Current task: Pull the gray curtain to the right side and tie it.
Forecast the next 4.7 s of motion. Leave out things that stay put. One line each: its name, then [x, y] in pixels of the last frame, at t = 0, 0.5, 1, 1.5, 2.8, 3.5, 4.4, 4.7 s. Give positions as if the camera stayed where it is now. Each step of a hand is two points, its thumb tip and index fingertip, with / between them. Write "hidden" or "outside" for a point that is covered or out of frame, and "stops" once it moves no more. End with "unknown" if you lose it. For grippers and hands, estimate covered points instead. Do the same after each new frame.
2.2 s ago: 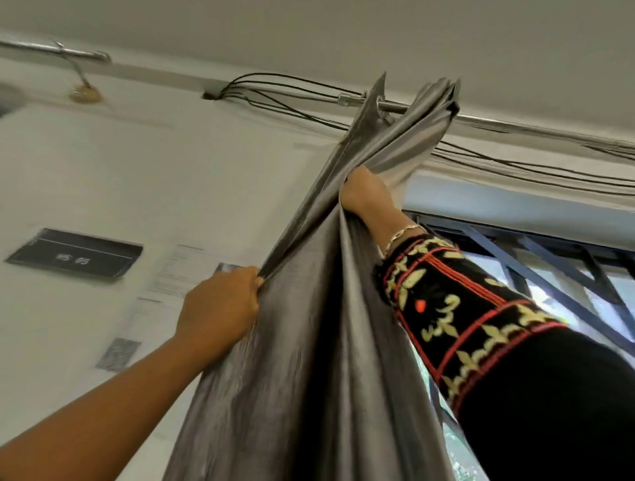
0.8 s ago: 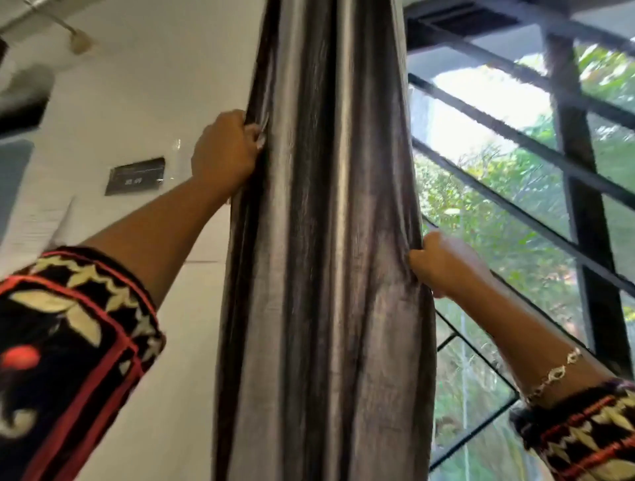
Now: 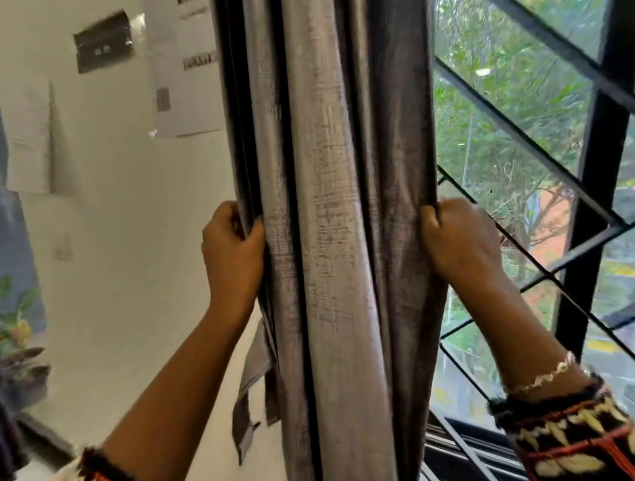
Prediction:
light gray curtain: [342, 238] [320, 230] [283, 240] [281, 247] [307, 270] [306, 267] [304, 259] [302, 252]
left hand: [266, 214]/[262, 222] [342, 323]/[323, 288] [328, 358]/[326, 316] [350, 381]/[352, 365] [340, 375]/[329, 325] [337, 373]/[311, 332] [337, 354]/[338, 355] [308, 374]/[269, 349]
right hand: [428, 205]/[431, 223] [424, 271]/[411, 279] [366, 328]/[355, 332] [324, 323]/[310, 322] [368, 339]/[357, 348] [359, 331]/[346, 331] [308, 324]/[316, 338] [331, 333]/[329, 350]

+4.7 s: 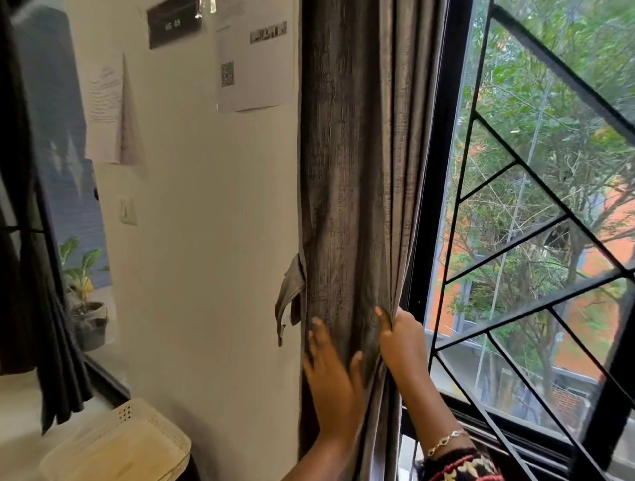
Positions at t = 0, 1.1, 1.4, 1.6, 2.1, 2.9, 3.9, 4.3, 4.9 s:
light gray curtain: [357, 228] [365, 189] [356, 192] [354, 202] [359, 201] [341, 202] [332, 215] [339, 215] [340, 224]
gray fabric tieback: [289, 296] [289, 296] [289, 296] [289, 296] [289, 296] [289, 296] [359, 291] [347, 288] [340, 290]
left hand: [359, 343]/[319, 318] [351, 284]/[359, 284] [338, 288]/[346, 291] [330, 288]/[337, 283] [324, 288]/[336, 285] [345, 294]/[349, 290] [331, 292]/[301, 261] [336, 304]/[319, 266] [335, 309]/[336, 298]
right hand: [380, 309]/[377, 324] [343, 304]/[351, 291] [330, 327]/[340, 295] [363, 305]/[376, 281] [359, 297]/[359, 279] [325, 354]/[326, 319] [395, 288]/[374, 303] [390, 295]/[356, 299] [361, 291]/[379, 296]

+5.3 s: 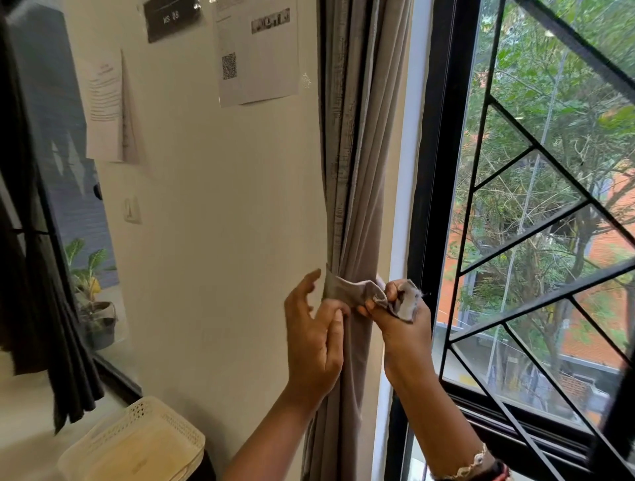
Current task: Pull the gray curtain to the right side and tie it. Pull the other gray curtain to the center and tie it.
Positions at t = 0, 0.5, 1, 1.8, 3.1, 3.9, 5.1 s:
light gray curtain: [355, 218] [359, 216] [359, 216] [359, 216] [359, 216] [359, 216] [383, 153]
gray fabric tieback: [359, 292] [373, 331] [365, 313] [355, 276] [356, 296] [359, 302] [375, 293]
left hand: [338, 304]/[346, 300] [406, 274]/[373, 279] [373, 283]/[382, 275] [349, 284]/[344, 268] [337, 275]/[341, 284] [344, 304]/[351, 281] [386, 212]/[361, 183]
right hand: [363, 304]/[384, 300] [371, 316]/[361, 311] [390, 338]/[380, 319] [358, 253]/[357, 245] [373, 302]/[355, 280] [368, 309]/[371, 311] [399, 233]/[401, 225]

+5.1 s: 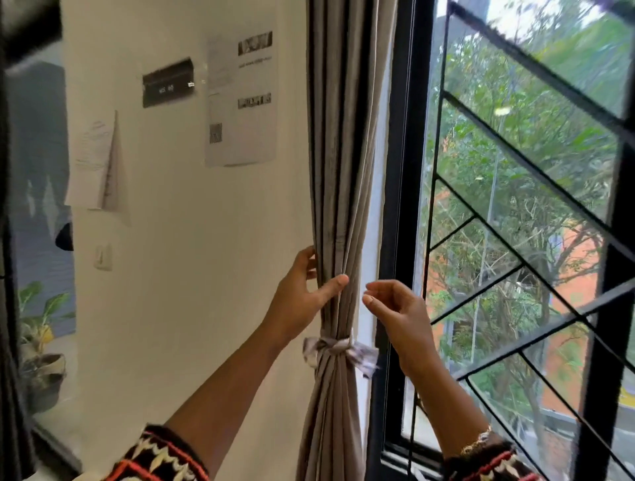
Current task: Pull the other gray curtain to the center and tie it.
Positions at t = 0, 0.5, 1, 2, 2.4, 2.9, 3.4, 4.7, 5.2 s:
light gray curtain: [339, 228] [345, 46] [383, 15] outside [447, 67] [423, 161] [430, 208] outside outside
left hand: [348, 273]/[327, 245] [369, 101]/[343, 55] outside outside outside [497, 109]/[485, 35] [436, 300]/[431, 247] unknown
right hand: [362, 291]/[363, 284] [368, 49]/[361, 79] outside outside outside outside [484, 294]/[516, 251] unknown

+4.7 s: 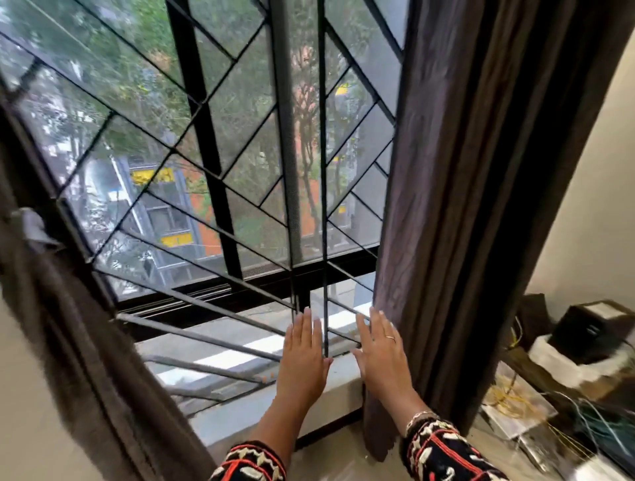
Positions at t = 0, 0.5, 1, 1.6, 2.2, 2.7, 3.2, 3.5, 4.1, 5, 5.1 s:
dark gray-brown curtain: [442, 208] [442, 208] [442, 208] outside outside outside outside outside outside outside outside
left hand: [330, 376]/[313, 329] [409, 304]/[398, 256] [430, 127]/[420, 88] outside outside outside unknown
right hand: [356, 362]/[362, 323] [426, 278]/[432, 250] [437, 153]/[451, 129] [456, 4]/outside outside outside outside outside outside outside outside

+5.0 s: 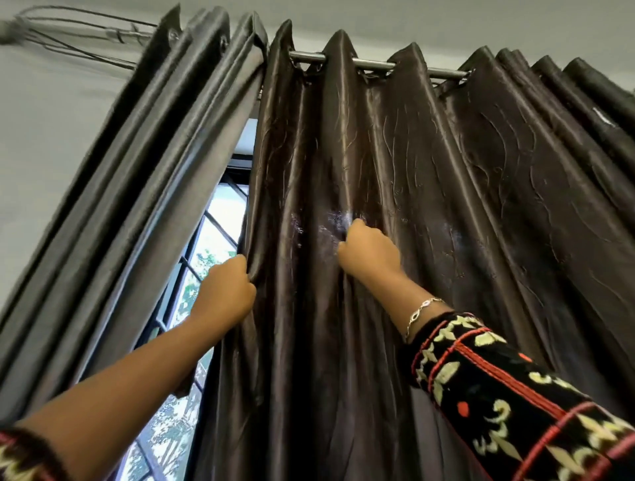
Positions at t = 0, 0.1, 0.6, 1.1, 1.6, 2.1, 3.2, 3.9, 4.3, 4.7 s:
dark gray-brown curtain: [377, 268] [366, 261] [336, 240] [363, 274] [364, 272] [336, 259] [352, 257] [319, 258] [261, 263] [246, 258]
left hand: [235, 276]/[237, 281] [213, 278]/[214, 283] [172, 269]/[181, 270] [232, 278]/[236, 283] [238, 285]/[240, 295] [213, 279]/[217, 288] [233, 282]/[228, 297] [210, 279]/[207, 292] [186, 276]/[193, 276] [201, 264]/[220, 232]
right hand: [337, 241]/[360, 228] [328, 243]/[335, 226] [199, 200]/[198, 206] [325, 212]/[334, 219] [432, 225]/[446, 220] [326, 215]/[327, 212] [493, 234]/[505, 236] [429, 224]/[439, 225] [252, 199]/[260, 199] [244, 211]/[247, 216]

